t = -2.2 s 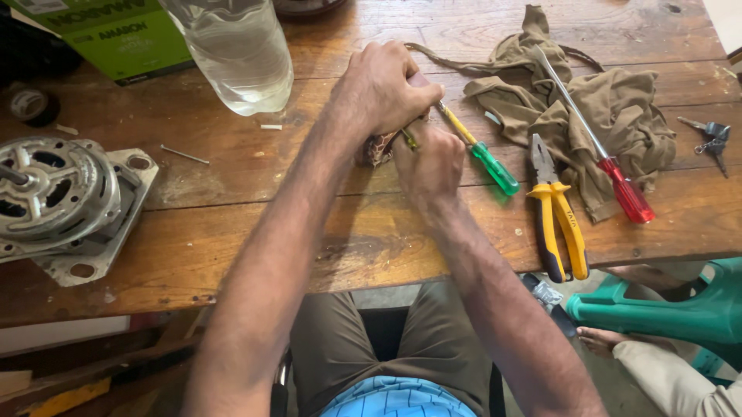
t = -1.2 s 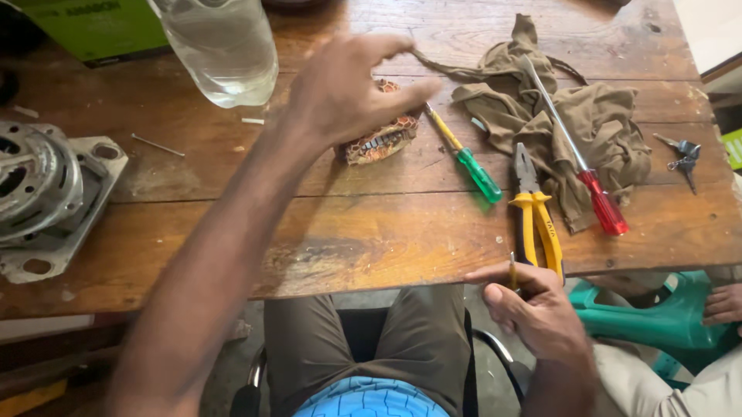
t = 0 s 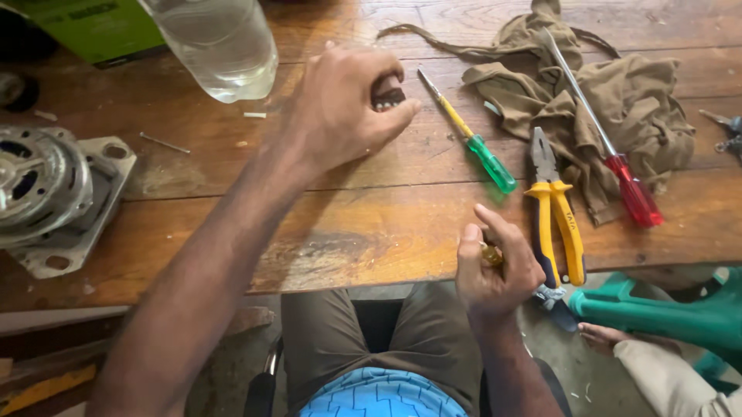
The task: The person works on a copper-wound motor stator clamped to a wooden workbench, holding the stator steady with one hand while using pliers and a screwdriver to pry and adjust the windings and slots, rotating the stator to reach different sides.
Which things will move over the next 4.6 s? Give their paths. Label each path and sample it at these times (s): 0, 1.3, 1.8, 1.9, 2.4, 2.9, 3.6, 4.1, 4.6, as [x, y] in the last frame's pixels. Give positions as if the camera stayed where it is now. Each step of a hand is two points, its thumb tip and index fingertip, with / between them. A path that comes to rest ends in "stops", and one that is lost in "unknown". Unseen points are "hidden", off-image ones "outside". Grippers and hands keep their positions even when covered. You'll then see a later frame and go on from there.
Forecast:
copper-wound motor stator: [373, 107] [318, 152] [340, 160] [345, 160] [338, 164] [388, 119] [386, 127] stops
small yellow screwdriver: [490, 251] [489, 211] [490, 212] [489, 216] [485, 230] [477, 214] [390, 188] stops
left hand: [411, 103]/[384, 100] [330, 157]/[276, 101] [372, 163]/[348, 122] [386, 132]/[340, 99] [374, 180]/[350, 138] [426, 122]/[386, 92] [432, 119]/[387, 108] [430, 114]/[389, 104] [430, 110]/[386, 103]
right hand: [475, 225]/[486, 206] [489, 220]/[487, 207] [489, 221]/[486, 207] [488, 221]/[487, 207] [478, 220]/[482, 210] [463, 207]/[482, 204] [378, 189]/[375, 163] stops

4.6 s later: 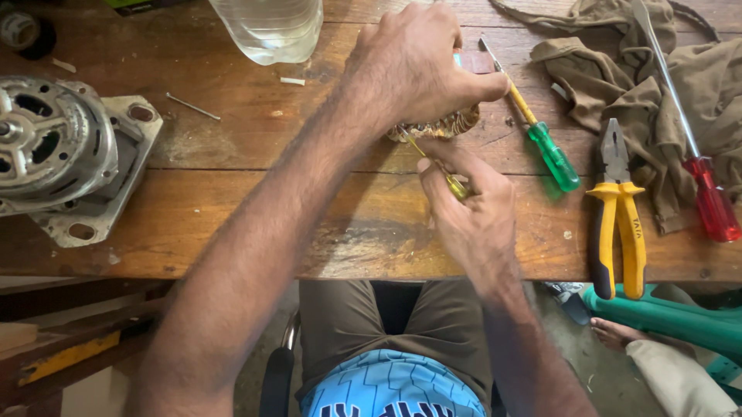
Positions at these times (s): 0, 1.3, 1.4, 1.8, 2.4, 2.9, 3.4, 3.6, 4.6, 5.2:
small yellow screwdriver: [441, 169] [454, 150] [453, 149] [450, 153] [445, 158] [450, 163] hidden hidden [440, 170] [441, 178]
left hand: [493, 86]/[440, 74] [486, 58]/[451, 65] [478, 63]/[455, 63] [470, 54]/[443, 39] [497, 69]/[450, 61] [473, 83]/[464, 70] [491, 54]/[442, 49] [490, 55]/[439, 61] [487, 54]/[444, 66] [506, 72]/[448, 79]
right hand: [426, 168]/[422, 143] [431, 152]/[420, 132] [431, 147]/[418, 126] [410, 166]/[406, 133] [422, 161]/[417, 133] [434, 156]/[418, 139] [400, 169]/[402, 146] [403, 167]/[404, 145] [424, 167]/[432, 139] [424, 174]/[425, 145]

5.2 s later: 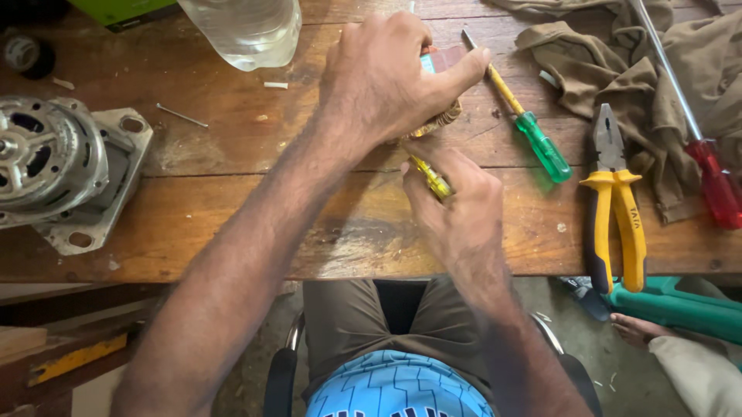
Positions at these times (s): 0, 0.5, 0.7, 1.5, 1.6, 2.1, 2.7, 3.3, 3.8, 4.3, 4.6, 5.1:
copper-wound motor stator: [420, 95] [426, 98] [425, 97] [422, 83] [421, 82] [417, 76] [413, 72] [410, 96] [410, 89] [404, 116] [404, 92] [406, 91]
small yellow screwdriver: [427, 173] [417, 177] [413, 179] hidden hidden hidden [409, 138] [442, 201] [441, 198] [498, 176] [503, 161] [503, 160]
left hand: [485, 61]/[430, 72] [483, 62]/[436, 63] [483, 59]/[440, 59] [441, 73]/[441, 66] [445, 79]/[448, 64] [461, 40]/[422, 46] [453, 34]/[429, 53] [449, 102]/[415, 85] [463, 86]/[417, 55] [473, 42]/[436, 77] [440, 59]/[425, 6] [486, 44]/[459, 3]
right hand: [409, 170]/[409, 140] [403, 171]/[399, 153] [403, 168]/[401, 152] [399, 154]/[397, 139] [398, 155]/[396, 139] [398, 149]/[395, 131] [402, 133]/[399, 114] [432, 192]/[434, 167] [435, 196]/[442, 174] [477, 178]/[507, 173] [481, 170]/[512, 156] [486, 170]/[503, 154]

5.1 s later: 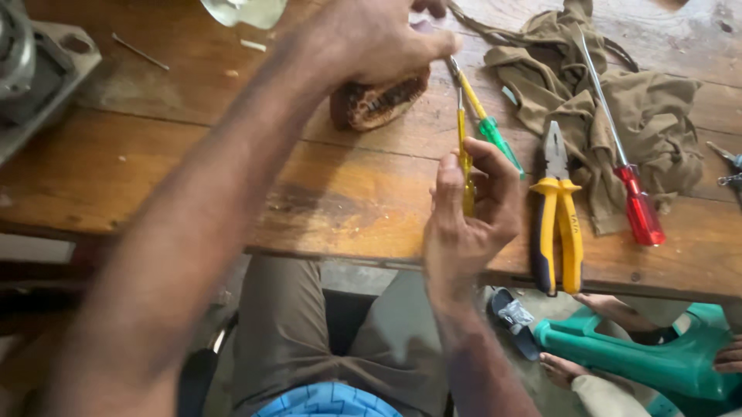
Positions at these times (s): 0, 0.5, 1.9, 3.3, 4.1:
copper-wound motor stator: [380, 86] [394, 90] [398, 90] stops
small yellow screwdriver: [464, 153] [434, 144] [416, 123] [427, 119] [420, 131]
left hand: [458, 51]/[437, 17] [459, 40]/[424, 11] [457, 34]/[419, 26] [453, 38]/[426, 43] [457, 35]/[422, 42]
right hand: [447, 161]/[464, 148] [422, 138]/[427, 120] [416, 144]/[415, 125] [427, 129]/[429, 122] [418, 130]/[417, 126]

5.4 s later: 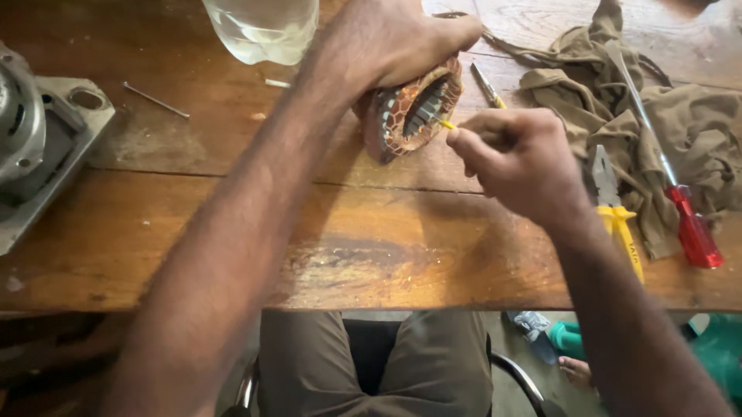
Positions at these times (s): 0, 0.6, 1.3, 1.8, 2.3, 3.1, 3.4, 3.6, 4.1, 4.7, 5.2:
small yellow screwdriver: [452, 127] [455, 131] [453, 129] [450, 127] [448, 127] [457, 146] [447, 142] [451, 134] [456, 130] stops
left hand: [468, 30]/[435, 57] [472, 28]/[433, 46] [469, 43]/[432, 46] [470, 34]/[415, 37] [461, 27]/[415, 46] [471, 43]/[426, 53] [493, 55]/[444, 39] [473, 45]/[425, 49] [469, 31]/[433, 37] [464, 31]/[403, 24] [465, 29]/[406, 14]
right hand: [454, 135]/[455, 149] [450, 136]/[452, 141] [458, 145]/[461, 135] [456, 136]/[459, 150] [451, 136]/[450, 144] [453, 140]/[441, 156] [445, 152]/[445, 183] [449, 142]/[452, 156] [454, 138]/[467, 155] [458, 137]/[460, 134] [457, 137]/[460, 133]

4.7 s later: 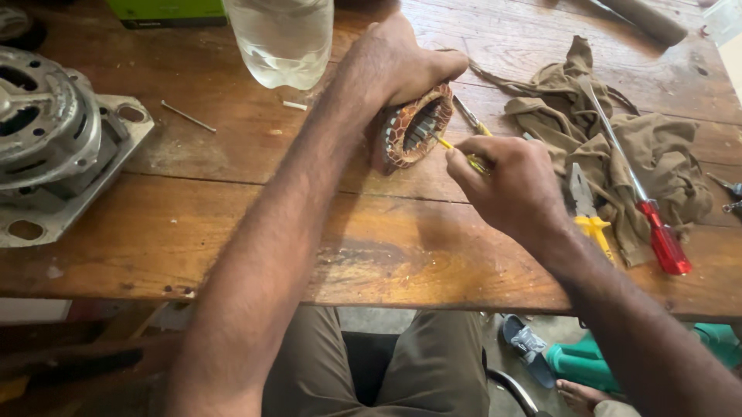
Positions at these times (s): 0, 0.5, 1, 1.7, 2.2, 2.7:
copper-wound motor stator: [413, 123] [415, 123] [410, 123] [415, 129] [412, 129] [430, 119]
small yellow screwdriver: [454, 151] [452, 150] [449, 146] [445, 147] [448, 150] [547, 181]
left hand: [455, 65]/[403, 59] [456, 64]/[406, 51] [453, 65]/[412, 73] [462, 81]/[428, 76] [469, 91]/[430, 80] [425, 144]/[435, 64]
right hand: [451, 155]/[452, 152] [450, 155]/[452, 152] [451, 153]/[451, 144] [450, 164]/[456, 146] [449, 159]/[458, 151] [547, 196]/[548, 188]

